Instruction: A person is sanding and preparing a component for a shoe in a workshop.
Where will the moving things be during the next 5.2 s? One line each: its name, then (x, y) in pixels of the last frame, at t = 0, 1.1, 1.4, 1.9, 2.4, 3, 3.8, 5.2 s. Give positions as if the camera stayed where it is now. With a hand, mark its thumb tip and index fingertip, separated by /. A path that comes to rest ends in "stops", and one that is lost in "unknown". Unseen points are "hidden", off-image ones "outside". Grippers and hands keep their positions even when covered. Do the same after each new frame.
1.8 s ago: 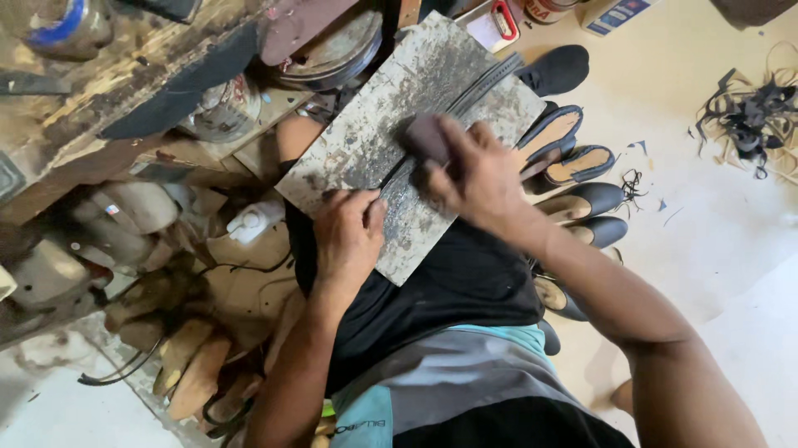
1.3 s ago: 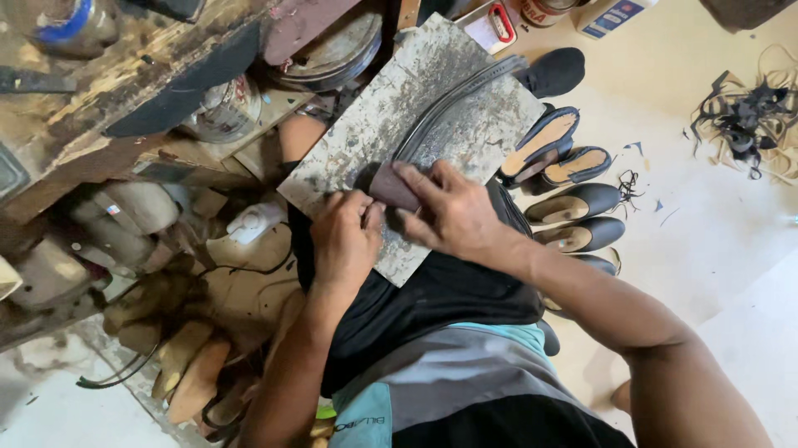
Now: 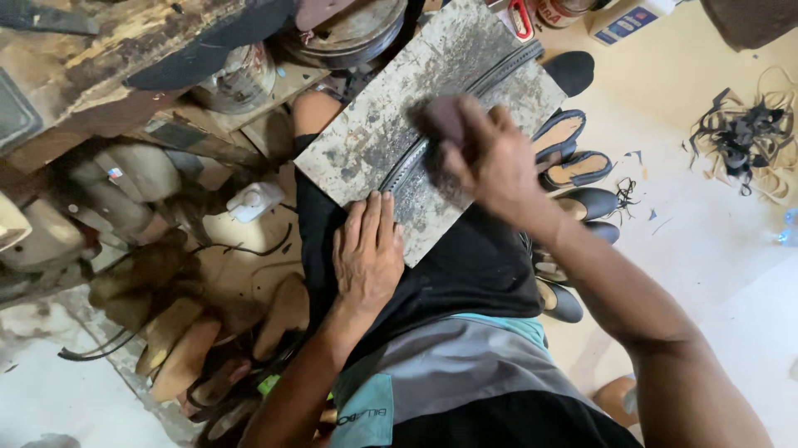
brown sandpaper roll: (449, 121) (448, 120) (414, 161) (446, 134) (413, 195) (412, 197) (522, 211) (420, 188)
bunch of black welt strips: (421, 147) (424, 149) (453, 116) (462, 104) (462, 124) (464, 129) (445, 133) (386, 201)
left hand: (399, 226)/(390, 195) (398, 230)/(384, 199) (399, 233)/(385, 199) (460, 75)/(438, 90) (466, 144)/(469, 95) (463, 136)/(475, 119) (481, 113)/(474, 103) (385, 215)/(385, 246)
right hand: (447, 151)/(463, 102) (438, 165)/(444, 119) (420, 195)/(418, 151) (449, 158)/(458, 111) (419, 216)/(420, 176) (419, 213)/(420, 165) (533, 231)/(497, 200) (425, 208)/(418, 167)

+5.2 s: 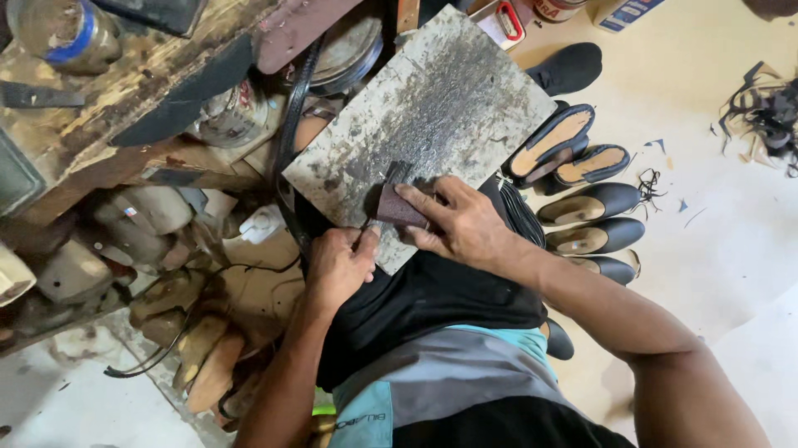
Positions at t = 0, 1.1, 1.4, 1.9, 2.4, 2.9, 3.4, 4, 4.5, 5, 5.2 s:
brown sandpaper roll: (403, 205) (503, 145) (488, 146) (420, 146) (447, 140) (477, 137) (443, 136) (443, 142) (466, 130) (479, 141) (476, 143)
bunch of black welt strips: (377, 218) (383, 282) (388, 177) (385, 187) (387, 192) (228, 281) outside (58, 443) (164, 376) (173, 341) (173, 341)
left hand: (376, 232)/(378, 262) (377, 328)/(387, 292) (389, 207)/(392, 192) (379, 215)/(381, 196) (385, 216)/(389, 195) (294, 275)/(288, 256) (132, 387)/(133, 380) (105, 405)/(97, 413) (172, 356)/(185, 356) (209, 381)/(207, 389) (247, 382)/(219, 427)
right hand: (410, 225)/(399, 185) (494, 161)/(515, 115) (479, 167)/(503, 116) (422, 171)/(424, 128) (442, 164)/(451, 117) (468, 148)/(479, 110) (436, 146)/(449, 116) (439, 151)/(459, 122) (443, 154)/(468, 146) (458, 136)/(480, 137) (455, 142)/(477, 142)

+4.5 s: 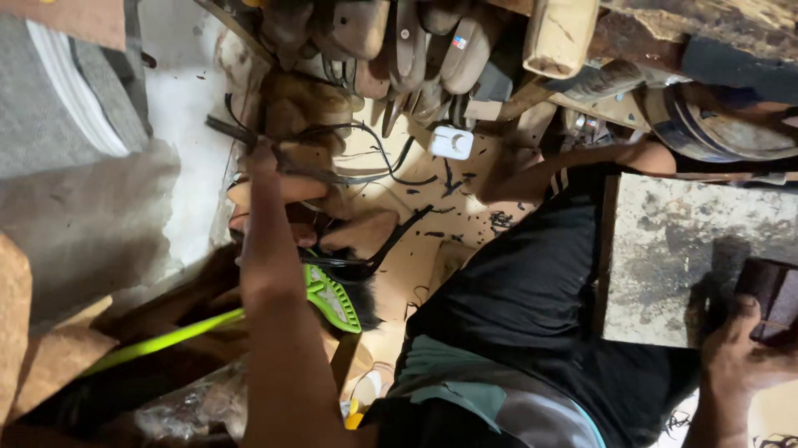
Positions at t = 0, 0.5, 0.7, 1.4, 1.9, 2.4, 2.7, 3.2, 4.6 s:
brown sandpaper roll: (768, 299) (745, 309) (737, 307) (757, 284) (768, 300) (677, 367) (749, 381) outside outside
bunch of black welt strips: (293, 164) (328, 147) stops
bunch of black welt strips: (372, 261) (372, 261) (372, 261) (350, 261) (352, 256) (496, 185) (606, 256) (624, 291) (679, 259)
left hand: (268, 140)/(272, 149) (268, 186)/(258, 188) (313, 228)/(260, 234) (263, 249)/(243, 259) (281, 227)/(259, 243) (491, 260)/(477, 241) (592, 325)/(574, 299) (488, 269)/(466, 257) (511, 244)/(501, 240)
right hand: (706, 284)/(754, 310) (726, 284)/(754, 309) (714, 283)/(741, 307) (706, 274)/(739, 297) (756, 305)/outside (679, 407)/(661, 329) (765, 442)/(689, 338) outside/(783, 313) outside

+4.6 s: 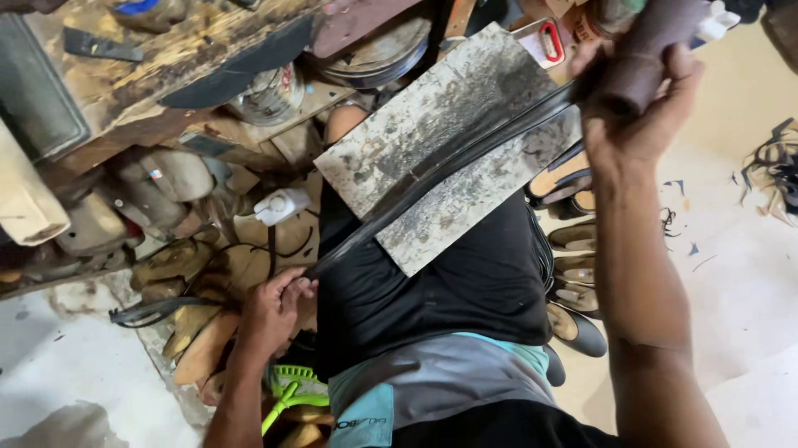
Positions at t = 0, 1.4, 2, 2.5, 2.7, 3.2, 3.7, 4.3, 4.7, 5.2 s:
brown sandpaper roll: (642, 62) (505, 220) (480, 169) (614, 110) (537, 113) (520, 98) (491, 120) (501, 108) (483, 130) (498, 125)
bunch of black welt strips: (430, 172) (284, 339) (402, 204) (387, 185) (404, 216) (455, 144) (453, 155) (455, 151) (449, 157) (434, 178)
left hand: (300, 277)/(308, 273) (222, 445)/(219, 329) (385, 231)/(384, 202) (214, 259)/(223, 252) (305, 285)/(314, 280) (447, 192)/(456, 160) (442, 175)/(454, 162) (441, 167)/(447, 165) (445, 166)/(452, 166) (397, 228)/(411, 206)
right hand: (675, 47)/(618, 28) (516, 263)/(466, 223) (462, 195)/(460, 167) (640, 121)/(594, 72) (541, 123)/(519, 92) (502, 115)/(510, 100) (485, 155)/(497, 107) (486, 145)/(504, 99) (480, 164)/(488, 123) (492, 146)/(511, 97)

